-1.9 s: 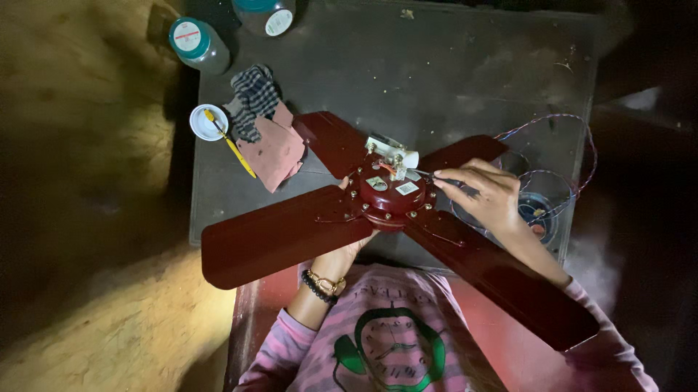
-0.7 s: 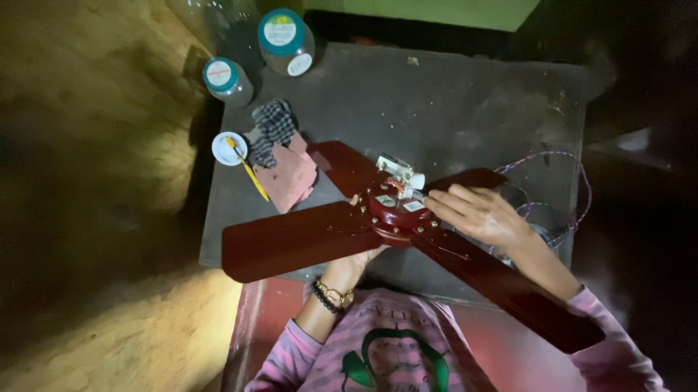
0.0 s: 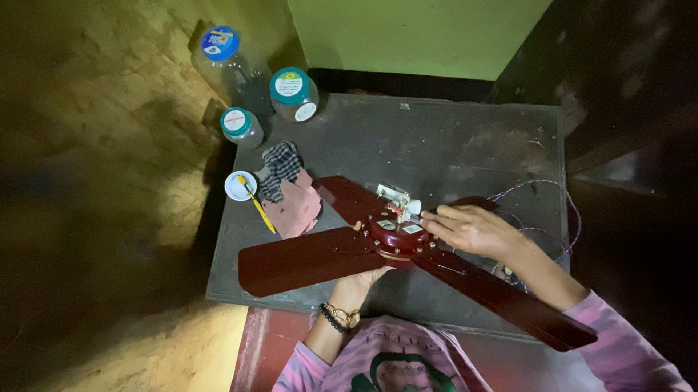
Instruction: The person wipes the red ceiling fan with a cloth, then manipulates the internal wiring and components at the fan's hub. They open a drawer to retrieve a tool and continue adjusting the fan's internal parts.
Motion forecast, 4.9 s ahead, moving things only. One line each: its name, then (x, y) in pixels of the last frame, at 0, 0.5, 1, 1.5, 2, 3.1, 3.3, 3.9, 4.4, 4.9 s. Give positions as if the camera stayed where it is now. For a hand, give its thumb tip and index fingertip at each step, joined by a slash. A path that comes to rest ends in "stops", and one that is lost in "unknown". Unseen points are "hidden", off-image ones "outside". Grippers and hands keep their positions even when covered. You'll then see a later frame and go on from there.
small black screwdriver: (429, 221) (428, 220) (438, 209) (447, 200) (455, 192) (434, 198) (435, 206) (440, 233) (443, 252) (446, 238)
left hand: (356, 248)/(374, 237) (360, 249)/(377, 238) (356, 247)/(365, 229) (355, 240)/(369, 229) (354, 244)/(361, 226) (355, 243)/(363, 226) (357, 238)/(365, 221) (388, 271)/(373, 250) (369, 256)/(370, 248) (370, 259)/(373, 250)
right hand: (448, 229)/(425, 216) (443, 230)/(425, 217) (439, 235)/(428, 225) (437, 229)/(429, 226) (461, 200)/(456, 193) (421, 219)/(418, 195) (421, 222)/(421, 202) (422, 239)/(420, 212) (432, 256)/(433, 257) (437, 235)/(435, 239)

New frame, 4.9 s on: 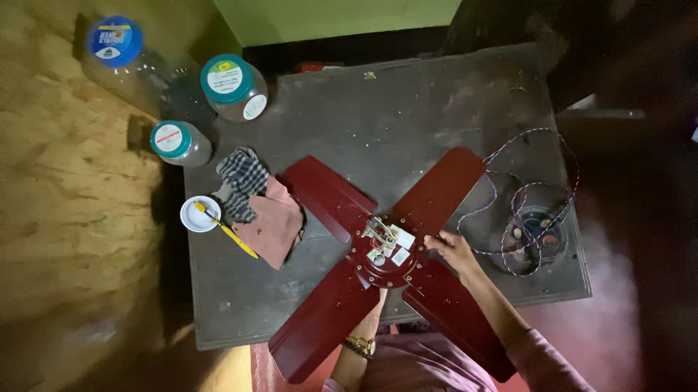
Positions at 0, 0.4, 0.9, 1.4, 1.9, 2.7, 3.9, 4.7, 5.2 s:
red four-blade ceiling fan: (387, 253) (386, 251) (380, 249) (373, 252) (381, 266) (383, 277) stops
small black screwdriver: (438, 241) (438, 239) (431, 236) (419, 231) (451, 247) (395, 294) (390, 296) stops
left hand: (364, 289)/(364, 274) (370, 291)/(372, 275) (375, 289)/(378, 273) (354, 301)/(345, 286) (369, 280)/(380, 250) (372, 291)/(377, 256) (374, 287)/(381, 259) stops
right hand: (428, 240)/(427, 243) (429, 237)/(427, 239) (420, 236)/(420, 239) (414, 233)/(412, 233) (442, 250)/(444, 243) (398, 304)/(398, 289) (396, 305)/(389, 293) (387, 299)/(374, 305) (388, 297)/(380, 303)

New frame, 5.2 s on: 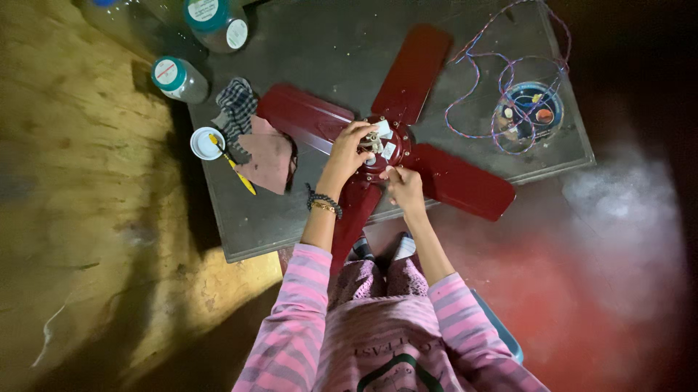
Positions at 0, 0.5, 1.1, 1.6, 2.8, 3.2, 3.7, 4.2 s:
red four-blade ceiling fan: (382, 147) (384, 146) (383, 145) (381, 143) (374, 136) (375, 137) (378, 125) (388, 108)
small black screwdriver: (390, 169) (392, 167) (391, 165) (389, 159) (390, 139) (436, 122) (441, 100) (442, 100)
left hand: (372, 157)/(375, 127) (374, 156)/(377, 127) (373, 157)/(376, 127) (373, 153)/(376, 123) (369, 152)/(378, 119) (370, 151)/(378, 139) (368, 146)/(377, 130) (372, 138)/(384, 99)
right hand: (390, 169)/(384, 178) (393, 165)/(382, 172) (389, 168)/(391, 171) (387, 166)/(393, 168) (393, 162)/(393, 145) (436, 143)/(443, 135) (432, 128)/(437, 123) (473, 40)/(473, 40)

